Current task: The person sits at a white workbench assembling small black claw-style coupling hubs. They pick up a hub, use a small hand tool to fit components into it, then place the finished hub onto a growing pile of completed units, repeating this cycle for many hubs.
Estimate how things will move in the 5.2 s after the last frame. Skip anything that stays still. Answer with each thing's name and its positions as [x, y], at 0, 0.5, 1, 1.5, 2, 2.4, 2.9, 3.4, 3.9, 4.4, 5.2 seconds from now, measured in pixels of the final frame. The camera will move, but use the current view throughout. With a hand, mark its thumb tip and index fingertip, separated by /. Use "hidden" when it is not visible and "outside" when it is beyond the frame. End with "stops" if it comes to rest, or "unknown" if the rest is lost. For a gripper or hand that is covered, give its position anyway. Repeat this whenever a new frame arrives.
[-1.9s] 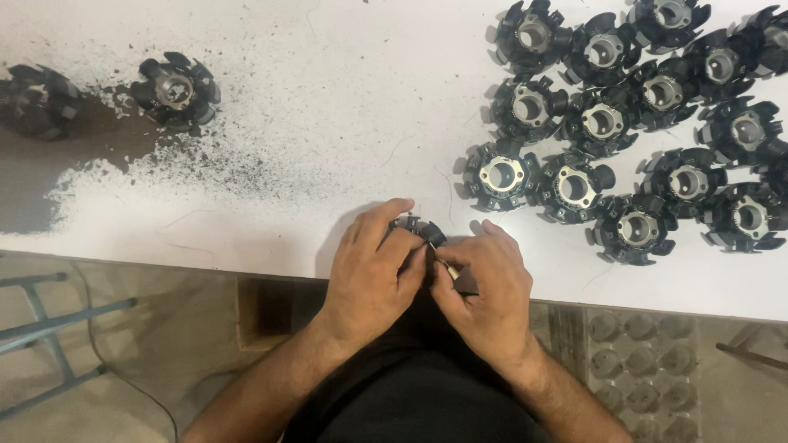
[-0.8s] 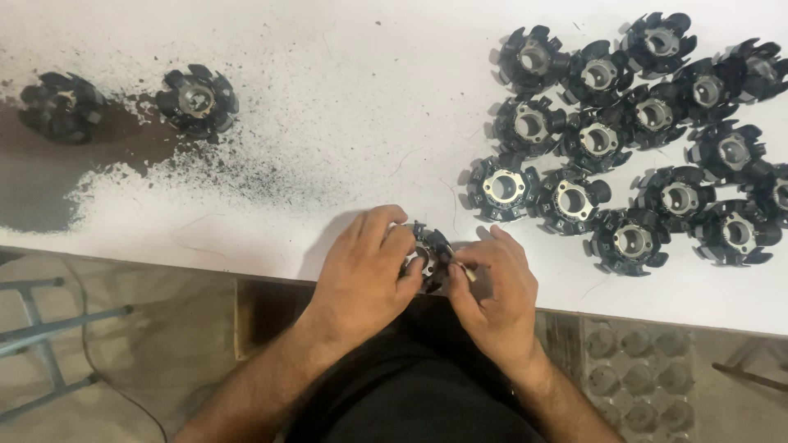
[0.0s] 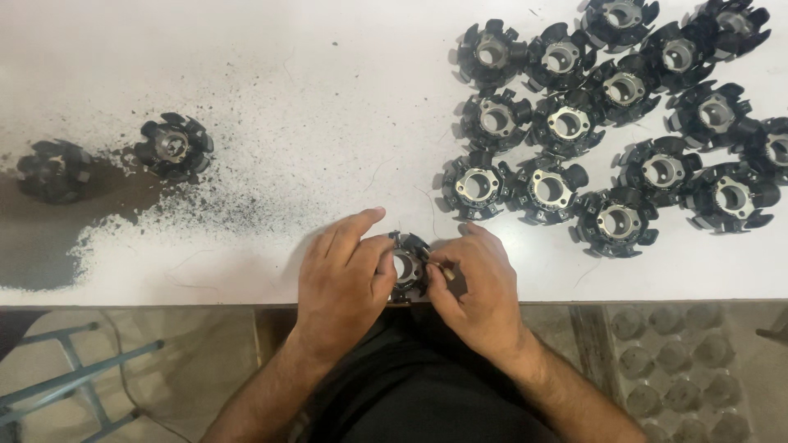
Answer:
black claw hub: [404, 266] [400, 267] [409, 271] [408, 273] [411, 269] [461, 234] [481, 212] stops
black claw hub: [174, 145] [174, 145] [174, 145] [174, 145] [174, 145] [196, 141] [397, 258] [393, 260] [401, 257] [397, 259] [405, 258]
small blade tool with yellow grip: [443, 269] [441, 272] [432, 280] [431, 283] [436, 277] [489, 234] [513, 217] [432, 261] [437, 268] stops
left hand: [387, 256]/[384, 244] [386, 267]/[385, 251] [391, 261]/[389, 249] [388, 274]/[382, 263] [393, 275]/[388, 265] [239, 153]/[153, 98] [421, 306]/[385, 209] [386, 265]/[375, 262] [406, 264]/[397, 238] [397, 262]/[390, 249] [399, 259]/[391, 260]
right hand: [432, 269]/[438, 256] [428, 270]/[434, 258] [423, 282]/[425, 268] [421, 285]/[424, 275] [431, 274]/[431, 263] [478, 231]/[483, 221] [504, 217]/[513, 210] [426, 261]/[424, 246] [429, 271]/[432, 258] [422, 270]/[424, 259] [424, 267]/[425, 257]

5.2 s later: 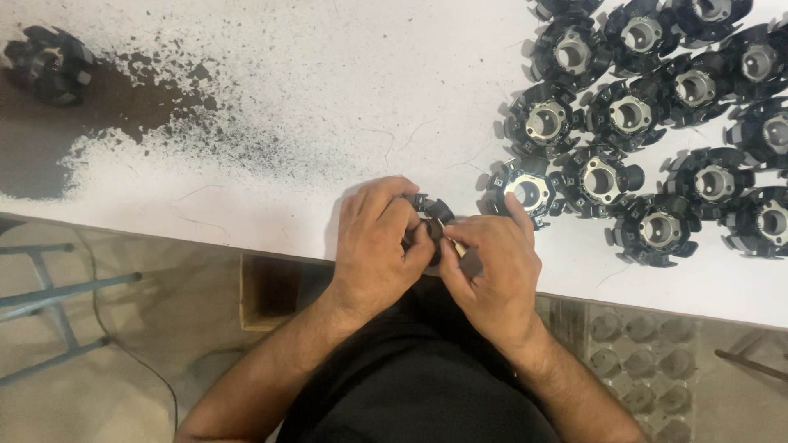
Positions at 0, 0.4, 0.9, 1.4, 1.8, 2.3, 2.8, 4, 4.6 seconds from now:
small blade tool with yellow grip: [456, 245] [454, 245] [451, 247] [457, 250] [451, 245] [458, 244] [454, 233] [444, 252] [454, 264]
left hand: [418, 229]/[411, 229] [424, 241]/[418, 223] [422, 242]/[421, 234] [421, 229]/[415, 222] [417, 229]/[414, 223] [396, 224]/[381, 205] [406, 222]/[401, 206] [397, 236]/[396, 224] [415, 223]/[408, 203]
right hand: [446, 242]/[451, 232] [447, 242]/[451, 232] [442, 243]/[448, 233] [447, 247]/[455, 238] [444, 240]/[448, 234] [452, 241]/[457, 230] [445, 230]/[449, 221] [433, 249]/[438, 240] [441, 254]/[448, 250]

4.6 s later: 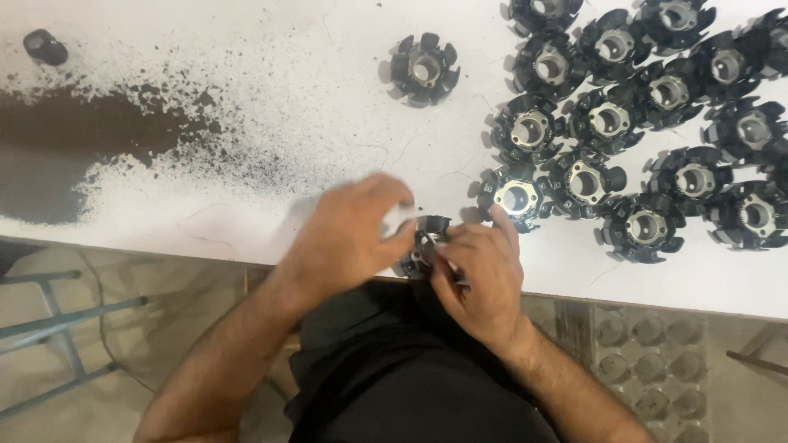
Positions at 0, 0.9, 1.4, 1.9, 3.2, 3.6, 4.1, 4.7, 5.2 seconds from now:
black claw hub: [427, 247] [483, 166] stops
black claw hub: [424, 69] [376, 232] [426, 240] [427, 242] [422, 242] [426, 241] [427, 240] [419, 243] [418, 247]
small blade tool with yellow grip: [451, 267] [492, 187] [485, 260] [455, 263] [448, 263] [453, 264] [453, 263] [455, 252] [455, 247]
left hand: [411, 230]/[404, 211] [412, 257]/[373, 165] [430, 267]/[436, 243] [422, 253]/[421, 232] [423, 255]/[423, 242] [423, 247]/[414, 243] [424, 247]/[415, 242] [409, 233]/[410, 217] [406, 242]/[407, 221]
right hand: [439, 259]/[444, 253] [486, 188]/[489, 178] [480, 267]/[492, 254] [446, 264]/[457, 254] [440, 262]/[447, 250] [443, 262]/[450, 249] [445, 265]/[447, 253] [446, 248]/[453, 237] [444, 250]/[449, 233]

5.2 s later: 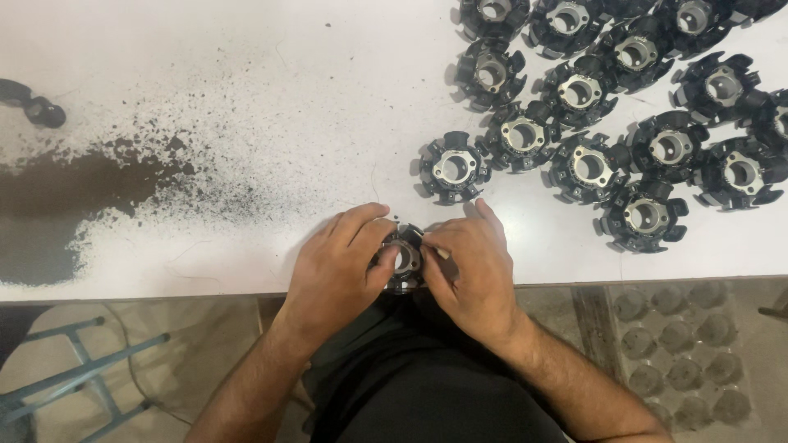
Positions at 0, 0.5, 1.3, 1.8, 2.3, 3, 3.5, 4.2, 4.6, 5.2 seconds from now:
black claw hub: [453, 167] [453, 167] [453, 167] [453, 167] [453, 167] [460, 179] [604, 177] outside outside outside
black claw hub: [401, 256] [403, 257] [403, 259] [404, 257] [406, 263] [461, 168] [607, 167] outside outside outside
black claw hub: [579, 92] [579, 92] [579, 92] [579, 92] [579, 92] [579, 92] [579, 92] [579, 92] [598, 73] [624, 46]
black claw hub: [635, 53] [635, 53] [635, 53] [635, 53] [635, 53] [635, 53] [635, 53] [635, 53] [635, 53] [607, 62]
black claw hub: [590, 167] [590, 167] [590, 167] [590, 167] [590, 167] [590, 167] [591, 186] [777, 215] outside outside
black claw hub: [645, 215] [645, 215] [645, 215] [645, 215] [645, 215] [753, 217] [744, 178] outside outside outside
black claw hub: [670, 146] [670, 146] [670, 146] [670, 146] [670, 146] [670, 146] [670, 146] [670, 146] [670, 146] [772, 98]
black claw hub: [741, 172] [741, 172] [741, 172] [741, 172] [741, 172] [741, 172] [723, 184] outside outside outside
black claw hub: [776, 121] [776, 121] [776, 121] [776, 121] [776, 121] [776, 121] [776, 121] outside outside outside
small blade tool with yellow grip: [438, 250] [436, 248] [435, 270] [433, 267] [463, 239] stops
left hand: [390, 252]/[387, 232] [388, 262]/[393, 246] [387, 257]/[386, 247] [396, 261]/[390, 252] [428, 300]/[418, 220] [465, 206]/[455, 119] [584, 215]/[634, 136] [745, 241]/outside [647, 97]/[670, 46] [610, 105]/[603, 64]
right hand: [429, 254]/[429, 238] [427, 252]/[427, 238] [423, 267]/[426, 259] [419, 261]/[417, 254] [510, 238]/[528, 222] [671, 227]/[722, 214] [670, 212]/[717, 187] outside [758, 202]/outside [683, 137]/[727, 116]

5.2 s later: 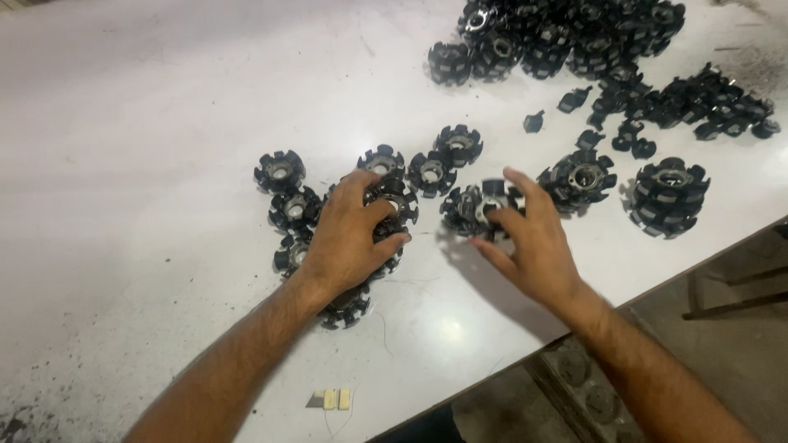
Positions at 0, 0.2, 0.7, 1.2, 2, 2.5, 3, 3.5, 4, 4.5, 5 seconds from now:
black claw hub: [345, 308] [345, 308] [345, 308] [345, 308] [345, 308] [345, 308] [345, 308] [345, 308] [345, 308] [332, 263] [282, 254]
black claw hub: [280, 171] [280, 171] [280, 171] [280, 171] [280, 171] [280, 171] [280, 171] [280, 171] [280, 171] [280, 171] [254, 167]
black claw hub: [350, 199] [350, 199] [350, 199] [350, 199] [350, 199] [474, 169] [419, 222] [368, 271] [375, 303] [340, 253] [288, 248]
black claw hub: [380, 165] [380, 165] [387, 158] [417, 115] [508, 159] [522, 161] stops
black claw hub: [295, 209] [295, 209] [295, 209] [295, 209] [295, 209] [295, 209] [295, 209] [295, 209] [295, 209] [319, 206] [255, 160]
black claw hub: [389, 207] [383, 234] [381, 140] [416, 100] [511, 146] [537, 149] stops
black claw hub: [390, 215] [385, 244] [384, 150] [417, 108] [510, 153] [529, 155] stops
black claw hub: [431, 174] [431, 174] [431, 174] [431, 174] [431, 174] [431, 174] [466, 228] [447, 214] [298, 200] [320, 198] [257, 153]
black claw hub: [458, 145] [458, 145] [465, 136] [491, 106] [563, 258] [625, 229] stops
black claw hub: [293, 255] [293, 255] [293, 255] [293, 255] [293, 255] [293, 255] [293, 255] [293, 255] [293, 255] [331, 269] [283, 262]
black claw hub: [495, 209] [473, 199] [479, 120] [498, 92] [579, 245] [645, 218] stops
black claw hub: [463, 212] [465, 207] [471, 127] [493, 98] [570, 252] [634, 223] stops
left hand: [407, 241]/[392, 215] [398, 282]/[379, 242] [404, 181]/[386, 154] [446, 129]/[433, 100] [518, 173]/[518, 147] [507, 143]/[509, 106] [491, 187]/[489, 161] [380, 309]/[370, 238] [377, 345]/[371, 284] [349, 289]/[321, 233] [304, 279]/[269, 223]
right hand: [470, 244]/[489, 221] [455, 234]/[473, 207] [440, 153]/[466, 119] [455, 111]/[486, 80] [553, 276]/[586, 251] [539, 255]/[570, 226] [454, 249]/[465, 222] [437, 245]/[456, 220] [295, 224]/[288, 195] [322, 224]/[301, 196] [240, 195]/[236, 147]

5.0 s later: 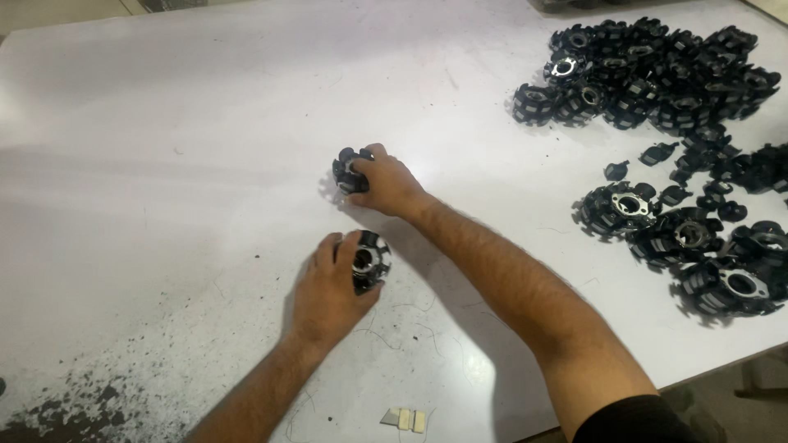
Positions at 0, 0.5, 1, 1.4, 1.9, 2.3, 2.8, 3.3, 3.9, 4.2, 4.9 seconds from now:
black claw hub: [366, 266] [310, 243] [294, 235] [585, 260] [635, 234] [635, 234] [635, 234] [635, 234] hidden hidden hidden
black claw hub: [350, 180] [414, 174] [653, 344] [682, 323] [706, 277] [706, 277] [706, 277] hidden hidden hidden hidden
black claw hub: [366, 260] [306, 237] [289, 228] [589, 252] [657, 230] [657, 230] [657, 230] hidden hidden hidden hidden
black claw hub: [353, 174] [421, 169] [669, 342] [697, 319] [718, 268] [718, 268] [718, 268] hidden hidden hidden hidden
black claw hub: [357, 167] [428, 164] [683, 339] [711, 315] [737, 258] [737, 258] hidden hidden hidden hidden hidden
black claw hub: [364, 273] [309, 250] [294, 241] [581, 267] [619, 240] [619, 240] [619, 240] [619, 240] hidden hidden hidden
small blade tool with yellow grip: [405, 420] [405, 420] [405, 420] [405, 420] [405, 420] [421, 403] outside outside outside outside [348, 369]
left hand: [379, 292]/[354, 233] [326, 259]/[296, 207] [310, 260]/[274, 197] [571, 287]/[596, 208] [611, 244]/[630, 185] [420, 422]/[411, 400] outside outside outside outside outside
right hand: [336, 204]/[340, 159] [399, 200]/[420, 152] [644, 369]/[675, 340] [660, 340]/[739, 323] [676, 300]/[747, 280] [509, 265]/[538, 216] [259, 246]/[277, 208] [466, 336]/[473, 274] outside/[127, 351] outside [439, 415]/[428, 400]

